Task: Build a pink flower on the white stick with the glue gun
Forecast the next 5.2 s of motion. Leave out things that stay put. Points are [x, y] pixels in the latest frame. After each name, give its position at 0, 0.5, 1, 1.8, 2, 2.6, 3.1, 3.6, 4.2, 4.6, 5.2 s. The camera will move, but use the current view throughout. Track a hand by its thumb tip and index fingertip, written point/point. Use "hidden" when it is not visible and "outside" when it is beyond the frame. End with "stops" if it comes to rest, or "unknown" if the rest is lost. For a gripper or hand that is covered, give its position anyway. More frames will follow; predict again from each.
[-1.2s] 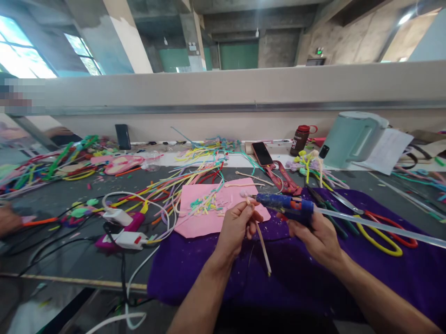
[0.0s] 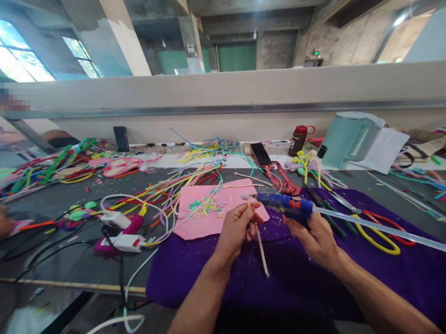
white stick with pink flower: [259, 235] [258, 234] [258, 234] [258, 235] [257, 235] [257, 235] [259, 240] [259, 238] [253, 237] [253, 240] [265, 242]
blue hot glue gun: [287, 206] [285, 207] [284, 208] [284, 208] [282, 209] [286, 206] [271, 200] [269, 200] [265, 201] stops
left hand: [255, 208]/[261, 209] [254, 207]/[259, 209] [253, 206]/[259, 211] [253, 207]/[258, 209] [254, 207]/[258, 215] [253, 207]/[260, 209] [259, 216]/[271, 214] [258, 220]/[273, 219] [253, 218]/[268, 216] [249, 211]/[262, 211] [261, 210]/[263, 212]
right hand: [292, 221]/[286, 214] [290, 223]/[286, 208] [290, 224]/[285, 207] [290, 222]/[286, 207] [287, 224]/[283, 208] [289, 219]/[286, 210] [266, 205]/[269, 208] unknown

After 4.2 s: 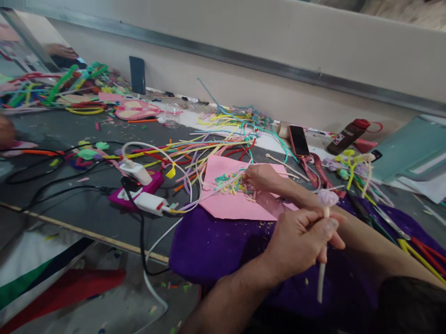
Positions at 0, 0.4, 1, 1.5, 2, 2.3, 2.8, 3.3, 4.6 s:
white stick with pink flower: [324, 244] [325, 248] [333, 251] [329, 245] [330, 251] [330, 256] [328, 262] [317, 263] [309, 267]
left hand: [334, 222]/[348, 223] [329, 211]/[337, 213] [336, 212]/[327, 213] [335, 214]/[325, 219] [335, 218]/[328, 224] [335, 219]/[328, 225] [332, 215]/[326, 230] [332, 224]/[331, 239] [332, 234]/[330, 248]
right hand: [249, 179]/[248, 180] [286, 181]/[279, 174] [349, 208]/[340, 204] [336, 214]/[329, 215] [342, 219]/[335, 221] [342, 219]/[332, 223] [344, 219]/[340, 220] [365, 217]/[356, 216] [349, 225]/[343, 225]

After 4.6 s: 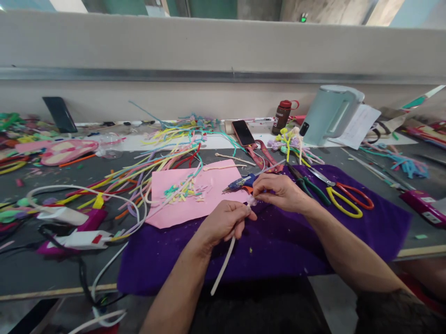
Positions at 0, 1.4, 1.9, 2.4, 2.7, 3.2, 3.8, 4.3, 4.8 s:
white stick with pink flower: [232, 244] [231, 232] [226, 233] [226, 236] [227, 235] [236, 218] [237, 222] [243, 227] [237, 233]
left hand: [251, 209]/[255, 221] [238, 196]/[250, 204] [242, 202]/[252, 215] [246, 204]/[254, 219] [245, 204]/[254, 217] [234, 191]/[243, 192] [234, 192]/[240, 191] [234, 192]/[239, 190] [234, 195]/[239, 198]
right hand: [258, 198]/[255, 200] [258, 187]/[254, 192] [261, 189]/[249, 177] [261, 193]/[245, 191] [263, 188]/[249, 179] [252, 188]/[248, 195] [235, 207]/[237, 214] [237, 209]/[233, 212] [238, 216]/[237, 220]

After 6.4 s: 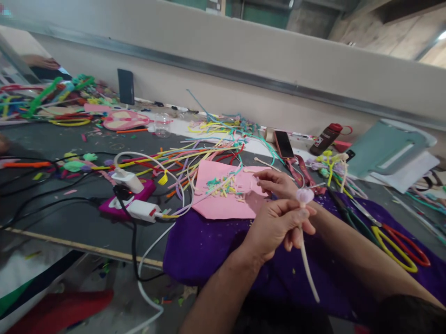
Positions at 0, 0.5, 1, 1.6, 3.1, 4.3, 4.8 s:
white stick with pink flower: [302, 244] [302, 238] [295, 221] [317, 232] [311, 236] [308, 231] [293, 220]
blue hot glue gun: [280, 194] [280, 194] [280, 194] [280, 194] hidden [288, 187] [324, 179]
left hand: [309, 210]/[316, 214] [306, 204]/[308, 209] [288, 186]/[285, 187] [316, 195]/[310, 204] [316, 204]/[310, 211] [308, 195]/[300, 205] [299, 191]/[290, 198]
right hand: [259, 184]/[254, 178] [275, 179]/[271, 182] [305, 177]/[298, 178] [319, 196]/[313, 195] [322, 203]/[315, 210] [305, 194]/[303, 200] [345, 184]/[335, 190]

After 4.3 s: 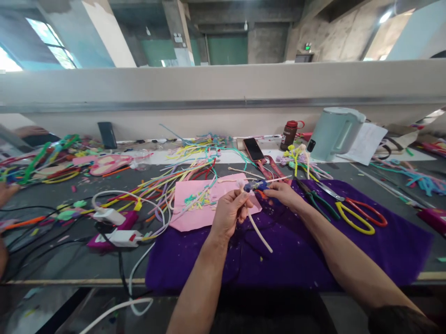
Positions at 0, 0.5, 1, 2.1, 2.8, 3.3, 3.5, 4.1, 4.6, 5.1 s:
white stick with pink flower: [253, 223] [245, 217] [244, 216] [246, 218] [245, 217] [246, 217] [246, 218] [248, 230] [246, 237] [249, 238]
blue hot glue gun: [261, 187] [279, 174] [272, 191] [270, 194] [267, 196] [267, 196] [267, 197] [261, 188] [259, 194] [259, 194]
left hand: [248, 194]/[247, 203] [244, 192]/[243, 199] [240, 191]/[239, 197] [243, 192]/[242, 200] [242, 191]/[242, 199] [241, 192]/[242, 199] [242, 192]/[242, 199] [244, 195]/[247, 203] [252, 199]/[253, 209] [258, 203]/[258, 213]
right hand: [264, 192]/[267, 197] [281, 176]/[279, 183] [274, 204]/[266, 204] [270, 207]/[270, 212] [269, 209]/[270, 215] [268, 210]/[269, 214] [268, 210]/[269, 215] [265, 191]/[260, 199] [268, 193]/[268, 195] [263, 207]/[259, 204]

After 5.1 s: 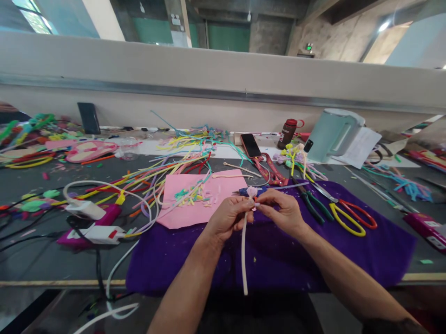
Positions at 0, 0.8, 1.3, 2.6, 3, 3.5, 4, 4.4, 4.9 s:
white stick with pink flower: [244, 239] [242, 240] [241, 245] [240, 246] [240, 244] [247, 227] [246, 226] [249, 228] [246, 225]
left hand: [256, 202]/[254, 213] [261, 209]/[258, 218] [263, 215]/[259, 225] [261, 214]/[260, 224] [261, 210]/[258, 221] [253, 197]/[257, 203] [252, 195]/[257, 199] [256, 198]/[259, 202] [253, 199]/[253, 203]
right hand: [260, 206]/[256, 204] [274, 191]/[272, 193] [272, 203]/[270, 205] [271, 204]/[268, 207] [278, 194]/[270, 191] [260, 210]/[257, 215] [251, 211]/[249, 215] [252, 211]/[254, 219] [256, 209]/[255, 216]

